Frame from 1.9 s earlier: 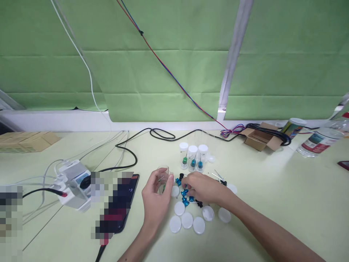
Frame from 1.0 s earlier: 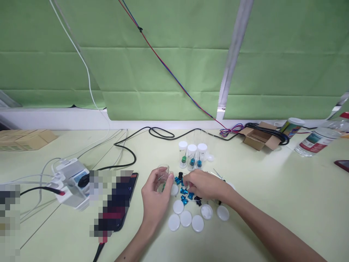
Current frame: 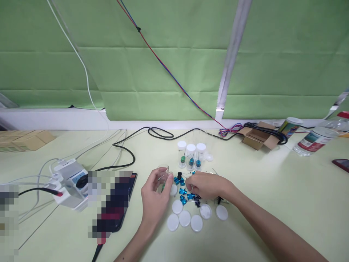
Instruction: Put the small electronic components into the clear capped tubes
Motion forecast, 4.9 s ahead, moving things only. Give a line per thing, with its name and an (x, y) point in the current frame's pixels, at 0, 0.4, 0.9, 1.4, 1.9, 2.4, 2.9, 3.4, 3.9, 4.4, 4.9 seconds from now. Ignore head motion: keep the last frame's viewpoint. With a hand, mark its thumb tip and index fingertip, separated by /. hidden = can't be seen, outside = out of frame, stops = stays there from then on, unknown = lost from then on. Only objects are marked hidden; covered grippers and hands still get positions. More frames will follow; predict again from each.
clear tube with green component: (160, 181) (160, 181) (159, 181) (153, 181) (155, 181) (157, 181) (158, 181) (159, 181) (169, 183) (173, 186) (174, 188)
tiny component with thin wire leads: hidden hidden hidden hidden hidden hidden (194, 177) (196, 175) (194, 165) (185, 177) (178, 180)
left hand: (172, 175)/(168, 171) (172, 174)/(166, 170) (171, 174)/(166, 170) (165, 173)/(159, 170) (167, 173)/(161, 170) (169, 173)/(164, 170) (170, 174)/(164, 171) (170, 174)/(165, 171) (178, 179)/(175, 174) (181, 184)/(180, 177) (182, 185)/(183, 177)
right hand: (196, 190)/(193, 194) (199, 190)/(196, 194) (200, 181)/(195, 185) (202, 179)/(196, 178) (203, 179)/(201, 185) (202, 181)/(200, 185) (203, 180)/(201, 184) (208, 181)/(204, 185) (202, 170)/(201, 175) (195, 176)/(194, 186) (188, 178)/(181, 184)

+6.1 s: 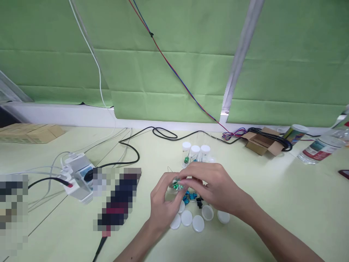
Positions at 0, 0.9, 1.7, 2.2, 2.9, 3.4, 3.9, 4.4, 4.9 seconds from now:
clear tube with green component: (174, 187) (162, 181) (164, 181) (158, 180) (163, 182) (166, 184) (176, 185) (178, 184) (180, 184)
white round cap: (177, 188) (177, 188) (177, 188) (177, 186) (184, 170) (185, 168) (188, 166) (186, 168) (188, 172)
left hand: (183, 185)/(183, 179) (172, 176)/(165, 170) (172, 175)/(166, 170) (168, 172)/(162, 168) (160, 166)/(162, 167) (164, 167)/(166, 167) (186, 182)/(182, 174) (187, 182)/(186, 174) (186, 183)/(185, 178)
right hand: (185, 179)/(176, 184) (187, 178)/(182, 177) (177, 192)/(176, 188) (176, 191)/(175, 186) (185, 160)/(183, 173) (185, 159)/(189, 173) (185, 161)/(184, 169) (181, 168)/(182, 173) (181, 170)/(189, 178)

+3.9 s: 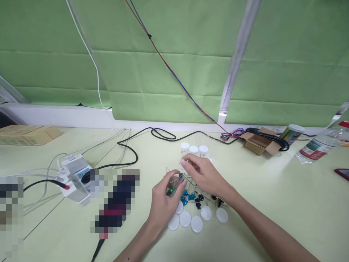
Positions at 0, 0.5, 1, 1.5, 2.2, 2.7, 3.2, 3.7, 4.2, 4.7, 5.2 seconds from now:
clear tube with green component: (174, 186) (176, 185) (178, 185) (180, 186) (182, 183) (184, 184) (184, 186) stops
white round cap: (185, 167) (184, 169) (186, 173) (187, 175) (193, 169) (196, 166) (194, 167) stops
left hand: (184, 182)/(180, 174) (185, 183)/(184, 175) (184, 184)/(184, 179) (184, 186)/(185, 180) (187, 187)/(183, 175) (189, 189)/(186, 173) (188, 189)/(186, 173) (189, 190)/(187, 174) stops
right hand: (183, 162)/(182, 169) (179, 168)/(180, 174) (179, 171)/(187, 179) (182, 173)/(189, 179) (188, 167)/(195, 174) (192, 164)/(199, 172) (186, 164)/(194, 173) (189, 166)/(192, 173) (190, 166)/(194, 172) stops

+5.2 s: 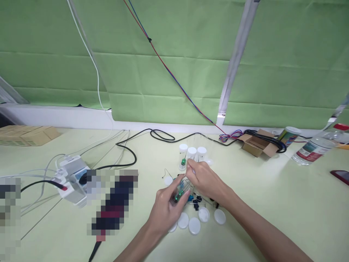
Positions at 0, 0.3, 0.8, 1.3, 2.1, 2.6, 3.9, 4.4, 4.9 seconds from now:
left hand: (187, 193)/(186, 175) (188, 193)/(186, 176) (189, 192)/(188, 177) (190, 192)/(189, 178) (186, 189)/(189, 176) (187, 190)/(188, 180) (189, 190)/(187, 179) (188, 190)/(186, 181) (188, 188)/(188, 183)
right hand: (188, 167)/(193, 175) (188, 168)/(193, 175) (189, 168)/(192, 176) (190, 169)/(193, 176) (179, 175)/(183, 174) (182, 171)/(187, 177) (186, 171)/(185, 178) (184, 169)/(186, 178) (179, 174)/(179, 172)

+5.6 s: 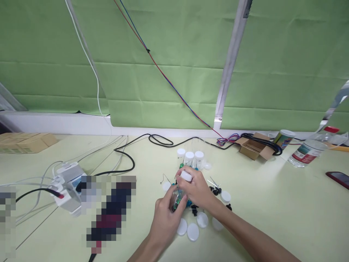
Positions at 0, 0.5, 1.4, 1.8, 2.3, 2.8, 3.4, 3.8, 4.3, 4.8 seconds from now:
clear tube with green component: (178, 196) (178, 193) (178, 195) (178, 194) (180, 193) (189, 185) (190, 189) (167, 173) (168, 171) (168, 169)
white round cap: (186, 176) (181, 171) (182, 174) (182, 173) (185, 169) (195, 162) (196, 167) (167, 160) (168, 159) (168, 157)
left hand: (186, 195)/(184, 191) (184, 189)/(188, 186) (186, 190)/(188, 182) (185, 191)/(187, 183) (173, 185)/(187, 185) (177, 189)/(182, 194) (197, 218)/(195, 228) (197, 220)/(193, 235) (197, 220)/(191, 237) (195, 216)/(190, 232)
right hand: (177, 178)/(178, 180) (174, 183)/(171, 169) (177, 180)/(173, 177) (177, 180)/(173, 175) (178, 175)/(177, 169) (186, 168)/(188, 164) (186, 175)/(188, 169) (165, 165)/(163, 159) (168, 163)/(167, 159) (170, 162)/(163, 151)

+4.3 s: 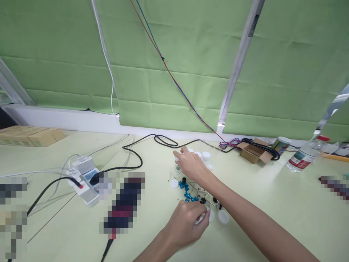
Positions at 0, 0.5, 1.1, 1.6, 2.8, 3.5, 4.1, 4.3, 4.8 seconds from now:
left hand: (206, 211)/(201, 226) (204, 208)/(199, 222) (201, 200)/(194, 214) (200, 197)/(191, 211) (194, 191)/(192, 197) (168, 191)/(177, 187) (176, 182)/(179, 181) (182, 180)/(182, 182) (184, 181)/(186, 183)
right hand: (179, 160)/(177, 157) (181, 159)/(173, 149) (222, 161)/(218, 156) (217, 156)/(217, 149) (223, 166)/(224, 157) (216, 171)/(223, 156) (230, 166)/(222, 172) (226, 167)/(221, 176) (221, 171)/(220, 178)

